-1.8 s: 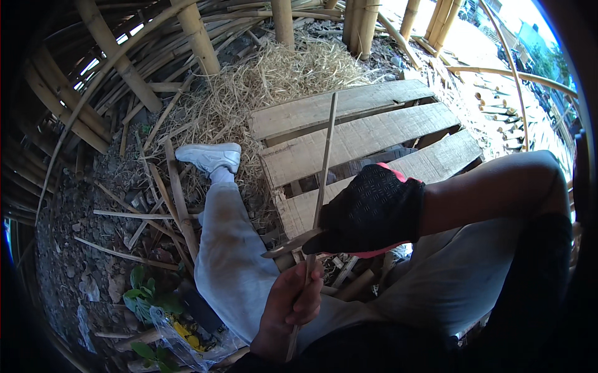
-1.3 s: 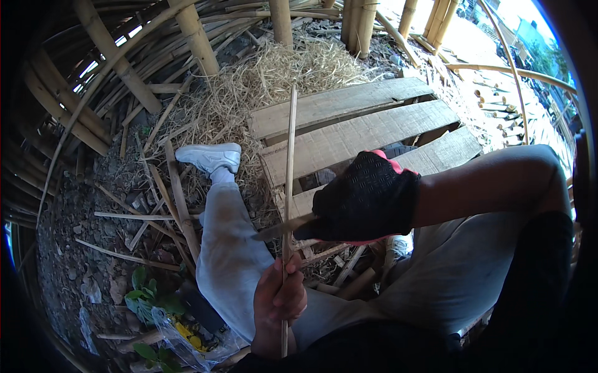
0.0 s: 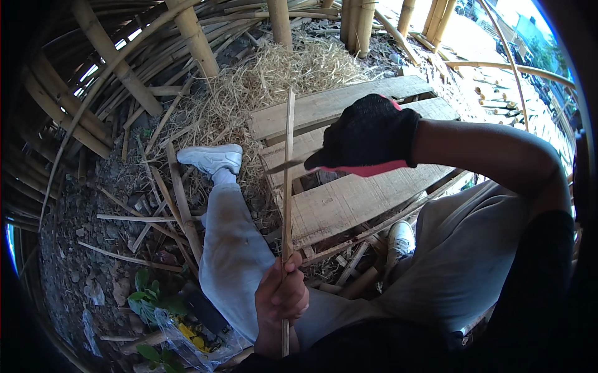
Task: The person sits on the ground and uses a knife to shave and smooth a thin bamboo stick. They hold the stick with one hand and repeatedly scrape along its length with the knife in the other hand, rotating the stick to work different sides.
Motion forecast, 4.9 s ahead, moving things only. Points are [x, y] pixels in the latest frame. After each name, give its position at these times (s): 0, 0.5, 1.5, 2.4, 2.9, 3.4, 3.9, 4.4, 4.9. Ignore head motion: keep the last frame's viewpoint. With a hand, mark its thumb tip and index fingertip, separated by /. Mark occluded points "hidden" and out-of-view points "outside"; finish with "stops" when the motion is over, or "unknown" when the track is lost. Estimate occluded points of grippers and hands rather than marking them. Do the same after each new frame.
thin bamboo stick: [287, 222] [312, 221] [298, 221] [298, 220] [290, 219] [303, 218] [286, 209] [295, 216] [316, 231]
knife: [304, 160] [303, 222] [298, 221] [311, 143] [318, 117] [315, 137] [350, 80] [356, 117] [332, 231]
left hand: [276, 259]/[287, 269] [294, 261]/[305, 273] [283, 263]/[291, 274] [286, 260]/[294, 270] [277, 262]/[286, 274] [286, 264]/[295, 275] [266, 280]/[284, 290] [280, 272]/[307, 251] [294, 258]/[318, 274]
right hand: [321, 187]/[340, 172] [317, 209]/[345, 194] [317, 209]/[343, 189] [327, 155]/[348, 151] [331, 147]/[357, 141] [327, 127]/[358, 121] [353, 93]/[367, 89] [381, 144]/[383, 130] [358, 234]/[363, 216]

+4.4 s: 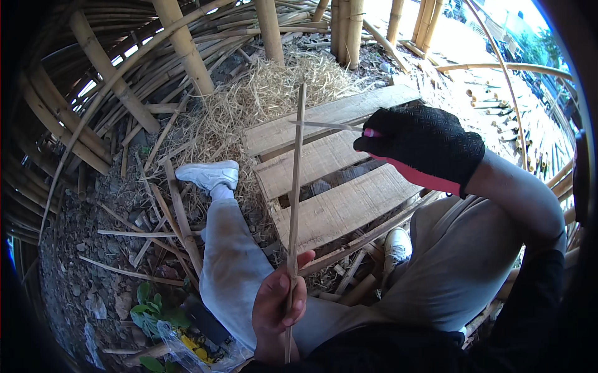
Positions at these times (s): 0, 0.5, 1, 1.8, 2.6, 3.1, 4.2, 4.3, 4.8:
thin bamboo stick: [293, 224] [314, 237] [322, 237] [320, 233] [317, 233] [287, 231] [303, 231] [308, 233] [289, 231]
knife: [346, 128] [328, 236] [322, 274] [325, 265] [315, 196] [298, 184] [306, 162] [322, 123] [315, 138]
left hand: [279, 276]/[306, 257] [293, 263]/[316, 278] [301, 261]/[332, 268] [298, 267]/[319, 284] [297, 268]/[309, 287] [281, 272]/[279, 292] [294, 272]/[291, 282] [297, 269]/[295, 277] [282, 271]/[278, 284]
right hand: [370, 152]/[372, 139] [352, 238]/[357, 221] [341, 271]/[353, 255] [350, 247]/[360, 233] [337, 191]/[356, 172] [332, 195]/[336, 178] [331, 169]/[343, 152] [335, 148]/[350, 133] [332, 158]/[348, 142]

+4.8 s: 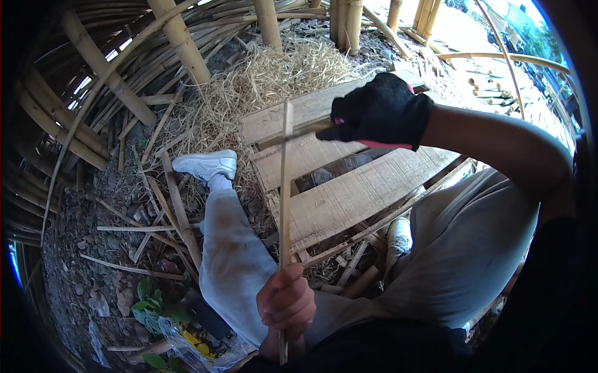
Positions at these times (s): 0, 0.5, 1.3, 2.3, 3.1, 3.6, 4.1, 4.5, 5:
thin bamboo stick: [285, 228] [290, 234] [276, 238] [253, 236] [260, 234] [264, 233] [266, 235] [258, 234] [284, 233]
knife: [310, 129] [313, 95] [276, 171] [322, 125] [324, 162] [333, 114] [285, 168] [308, 118] [286, 142]
left hand: [279, 271]/[275, 285] [282, 271]/[280, 281] [272, 280]/[269, 293] [245, 283]/[247, 282] [254, 270]/[253, 284] [258, 269]/[255, 283] [265, 271]/[262, 286] [255, 269]/[250, 283] [279, 260]/[276, 279]
right hand: [330, 150]/[346, 133] [332, 90]/[351, 84] [315, 153]/[323, 138] [345, 124]/[330, 104] [356, 142]/[326, 147] [364, 116]/[331, 108] [335, 157]/[302, 143] [327, 141]/[318, 136] [319, 170]/[330, 178]

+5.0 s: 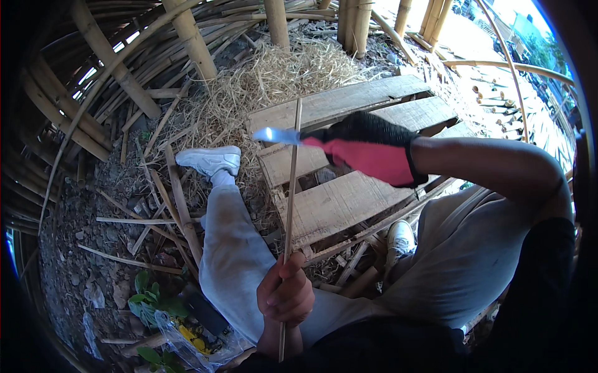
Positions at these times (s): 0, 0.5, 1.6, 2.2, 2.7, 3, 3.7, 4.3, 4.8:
thin bamboo stick: [289, 228] [295, 231] [333, 224] [380, 178] [350, 122] [364, 119] [350, 127] [344, 131] [341, 132]
knife: [294, 138] [303, 120] [324, 89] [409, 19] [420, 55] [430, 65] [416, 88] [409, 93] [403, 96]
left hand: [282, 256]/[279, 274] [286, 256]/[284, 275] [313, 267]/[336, 293] [356, 248]/[352, 228] [326, 146]/[320, 134] [366, 131]/[353, 126] [359, 130]/[351, 121] stops
right hand: [326, 167]/[335, 176] [320, 143]/[337, 164] [340, 103]/[337, 133] [414, 33]/[415, 59] [416, 63]/[419, 82] [426, 70]/[422, 87] [423, 96]/[420, 92] [411, 94]/[418, 102] [405, 96]/[411, 107]

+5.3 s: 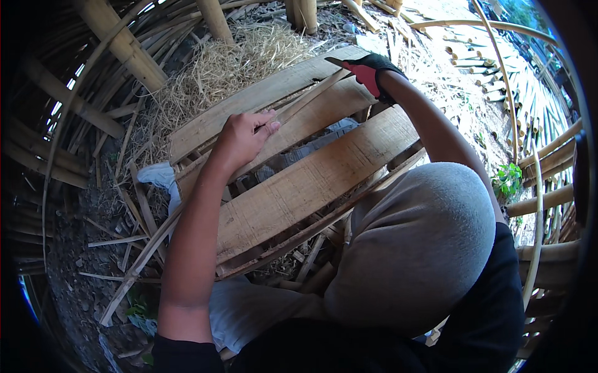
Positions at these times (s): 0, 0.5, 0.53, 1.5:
knife: [344, 64] [328, 76] [314, 81] [316, 59]
left hand: [276, 125]/[271, 113] [281, 121]/[275, 112] [275, 124]/[270, 115] [265, 119]/[251, 134]
right hand: [337, 70]/[348, 83] [332, 72]/[345, 88] [322, 77]/[338, 94] [327, 63]/[332, 75]

